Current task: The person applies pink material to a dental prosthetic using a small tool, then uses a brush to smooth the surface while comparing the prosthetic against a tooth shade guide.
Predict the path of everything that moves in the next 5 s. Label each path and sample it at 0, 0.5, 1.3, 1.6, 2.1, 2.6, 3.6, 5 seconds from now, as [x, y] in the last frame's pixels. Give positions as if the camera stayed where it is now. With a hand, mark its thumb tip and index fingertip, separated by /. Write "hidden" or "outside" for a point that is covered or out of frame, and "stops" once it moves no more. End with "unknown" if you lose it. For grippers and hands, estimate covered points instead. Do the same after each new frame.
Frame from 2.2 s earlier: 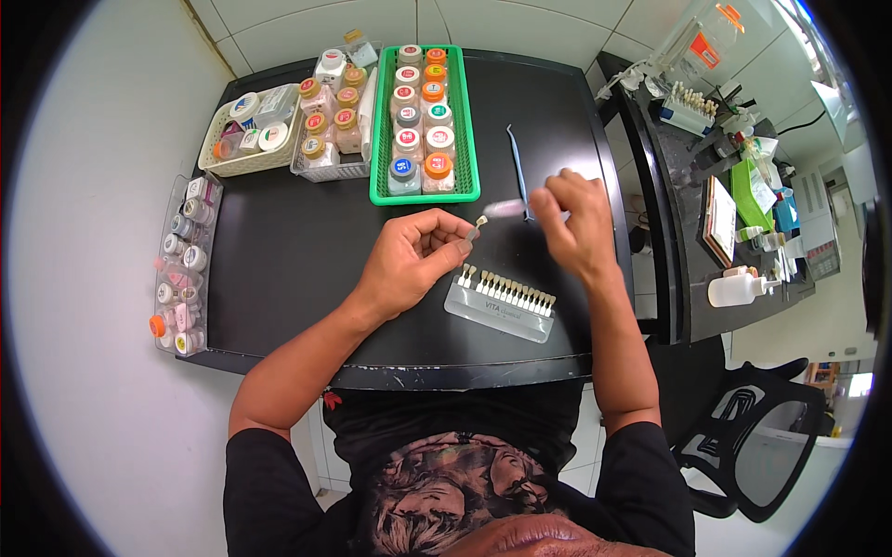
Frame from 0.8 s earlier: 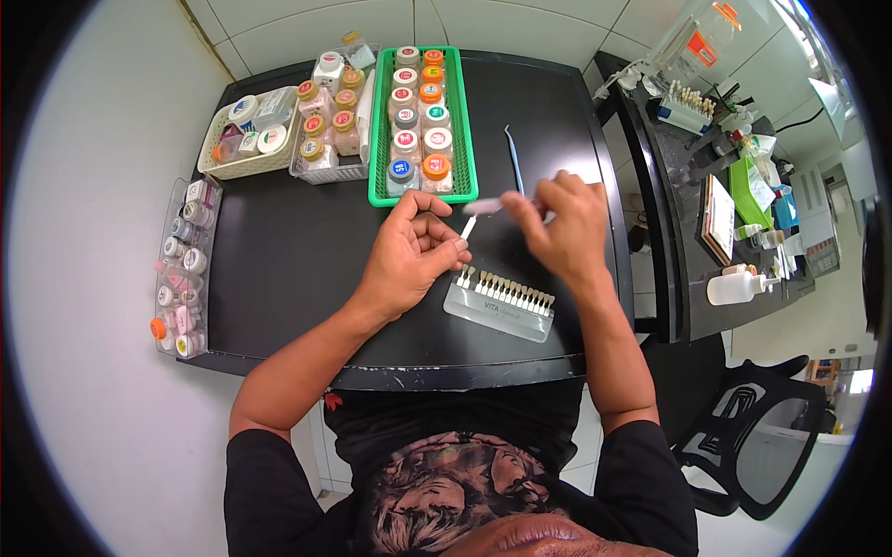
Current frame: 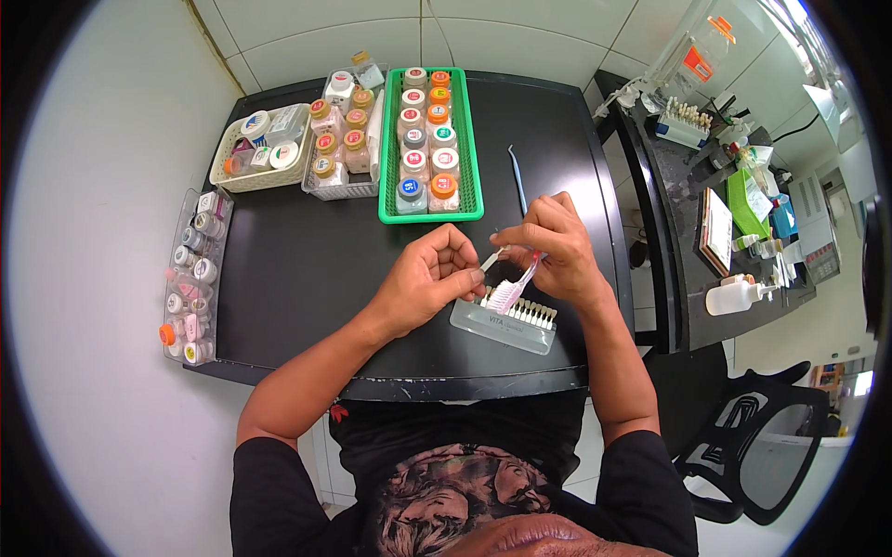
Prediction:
red-handled toothbrush: [532, 266] [523, 238] [532, 220] [533, 221] [531, 219] [539, 217] [531, 240] [525, 251]
tooth shade tab: [489, 262] [474, 241] [469, 245] [472, 248] [475, 252] [473, 251] [463, 229] [457, 233]
left hand: [481, 271]/[473, 259] [474, 264]/[476, 245] [467, 255]/[468, 242] [468, 259]/[470, 248] [470, 264]/[474, 254] [469, 263]/[471, 253] [450, 259]/[458, 250] [464, 324]/[462, 254]
right hand: [499, 253]/[497, 238] [494, 244]/[504, 228] [512, 217]/[543, 227] [517, 215]/[545, 226] [519, 211]/[548, 226] [518, 213]/[552, 229] [508, 243]/[541, 233] [505, 242]/[529, 245]

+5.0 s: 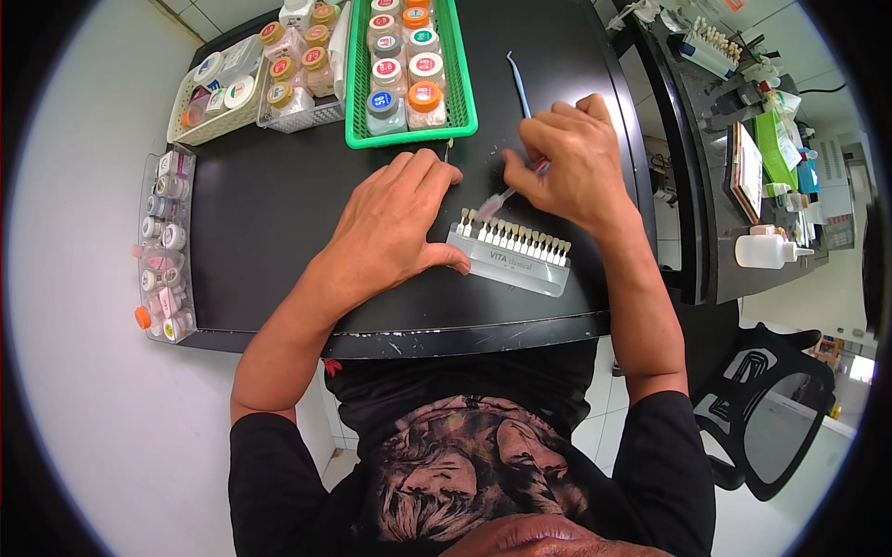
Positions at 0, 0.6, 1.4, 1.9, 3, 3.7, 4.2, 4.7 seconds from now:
red-handled toothbrush: [532, 174] [563, 162] [543, 186] [546, 183] [581, 112] [556, 107] [582, 118] [582, 117]
tooth shade tab: [447, 155] [469, 162] [474, 172] [478, 182] [478, 184] [446, 192] [426, 182] [395, 178]
left hand: [461, 262]/[455, 179] [463, 205]/[470, 187] [460, 193]/[449, 178] [472, 204]/[463, 177] [460, 188]/[461, 179] [450, 192]/[452, 188] [443, 184]/[443, 176] [418, 186]/[418, 176]
right hand: [508, 164]/[537, 167] [502, 161]/[516, 133] [495, 163]/[496, 149] [494, 161]/[496, 148] [590, 125]/[580, 88] [562, 107]/[570, 85] [576, 93]/[577, 87] [834, 285]/[837, 287]

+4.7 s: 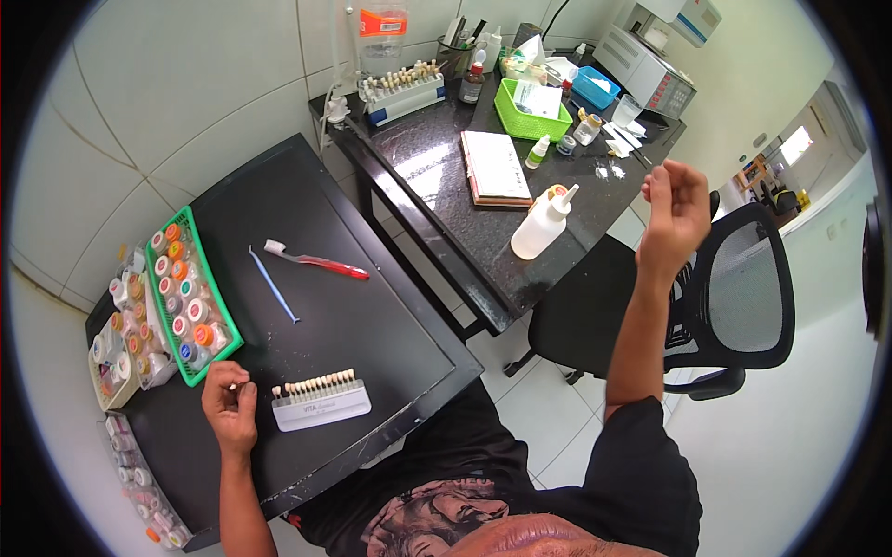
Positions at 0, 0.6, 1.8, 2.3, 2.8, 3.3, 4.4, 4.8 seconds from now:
thin black paintbrush: hidden hidden hidden [478, 24] outside hidden [300, 299] [300, 305]
tooth shade tab: [231, 387] [218, 393] [249, 405] [251, 418] [259, 410] [271, 357] [275, 367] [275, 371]
left hand: [249, 383]/[243, 378] [237, 393]/[230, 387] [260, 404]/[253, 400] [263, 409]/[256, 405] [270, 409]/[262, 404] [274, 370]/[269, 369] [266, 378]/[271, 372] [267, 381]/[271, 375]
right hand: [658, 168]/[664, 164] [644, 149]/[645, 145] [485, 1]/[485, 6] outside/[470, 17] outside unknown

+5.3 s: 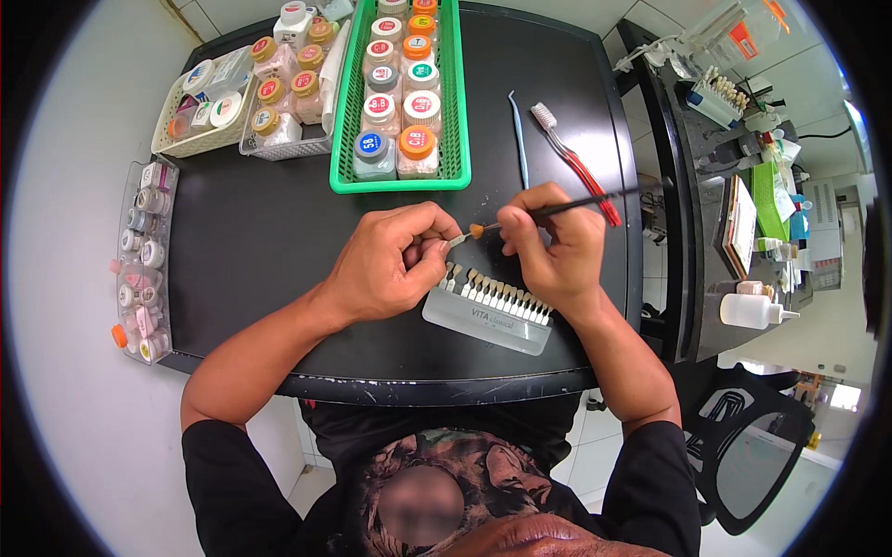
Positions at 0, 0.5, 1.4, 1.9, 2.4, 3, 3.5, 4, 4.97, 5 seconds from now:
thin black paintbrush: [571, 206] [534, 247] [576, 229] [579, 219] [583, 209] [593, 217] [587, 222] [584, 217] [532, 225] [540, 222]
left hand: [439, 246]/[447, 240] [437, 243]/[444, 235] [444, 236]/[446, 225] [444, 238]/[447, 230] [442, 239]/[454, 223] [437, 239]/[464, 221] [438, 240]/[466, 221] [438, 241]/[465, 221] [426, 261]/[457, 236] [428, 267]/[458, 237]
right hand: [505, 203]/[515, 209] [486, 226]/[488, 210] [505, 225]/[502, 219] [510, 212]/[513, 212] [507, 210]/[512, 211] [506, 214]/[513, 212] [505, 215]/[511, 212] [512, 210]/[515, 211] [473, 273]/[480, 272] [476, 269]/[483, 268]

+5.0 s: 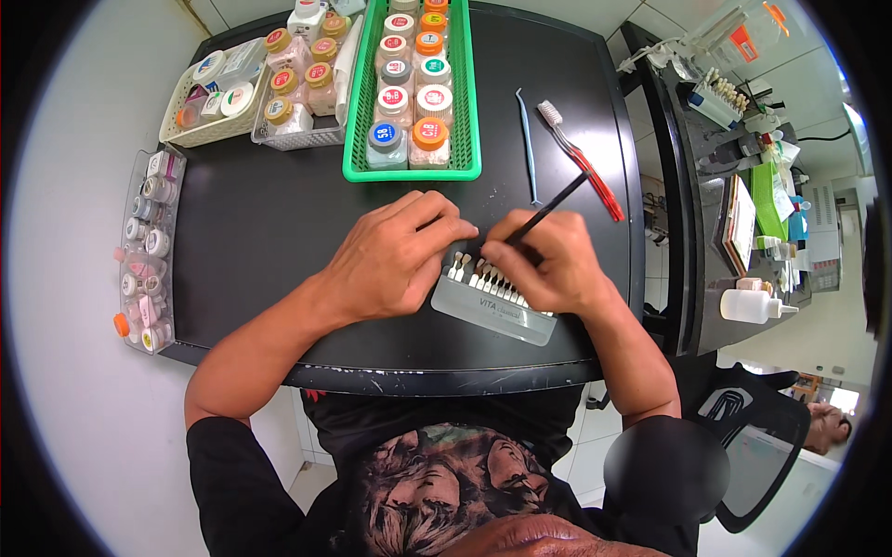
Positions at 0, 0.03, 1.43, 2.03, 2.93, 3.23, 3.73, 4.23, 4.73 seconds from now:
thin black paintbrush: [538, 217] [546, 215] [490, 240] [563, 231] [545, 255] [542, 246] [551, 238] [543, 254] [539, 245]
tooth shade tab: [466, 234] [466, 234] [460, 227] [492, 223] [483, 242] [483, 242] [480, 249] stops
VITA shade guide holder: [495, 308] [495, 308] [488, 312] [493, 283] stops
left hand: [433, 252]/[465, 227] [435, 258]/[466, 228] [433, 315]/[441, 256] [440, 286]/[443, 233] [445, 286]/[457, 231] stops
right hand: [480, 264]/[487, 263] [483, 260]/[490, 259] [484, 229]/[475, 221] [519, 211]/[520, 203] [514, 232]/[504, 223] [506, 223]/[499, 218] [512, 223]/[506, 213] [502, 252]/[502, 233] [513, 233]/[512, 229]

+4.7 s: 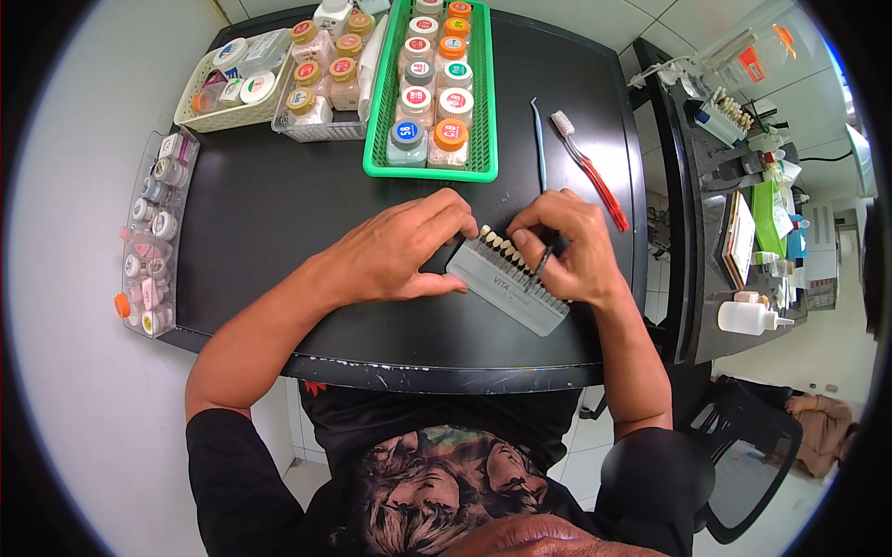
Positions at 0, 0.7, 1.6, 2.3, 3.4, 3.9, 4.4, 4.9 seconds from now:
thin black paintbrush: [549, 249] [542, 247] [547, 244] [545, 240] [524, 222] [642, 178] [592, 218] [583, 219]
tooth shade tab: [500, 253] [500, 253] [502, 248] [504, 253] [470, 219] [461, 204] [467, 229] [467, 233]
left hand: [456, 282]/[469, 233] [457, 283]/[468, 233] [456, 283]/[469, 231] [456, 283]/[469, 230] [473, 242]/[464, 207] [461, 224]/[471, 202] [462, 244]/[480, 214] [460, 247]/[481, 221]
right hand: [524, 236]/[523, 232] [518, 235]/[522, 233] [536, 239]/[515, 229] [521, 237]/[523, 232] [500, 195]/[510, 202] [590, 172]/[583, 159] [541, 217]/[546, 206] [526, 209]/[541, 207]

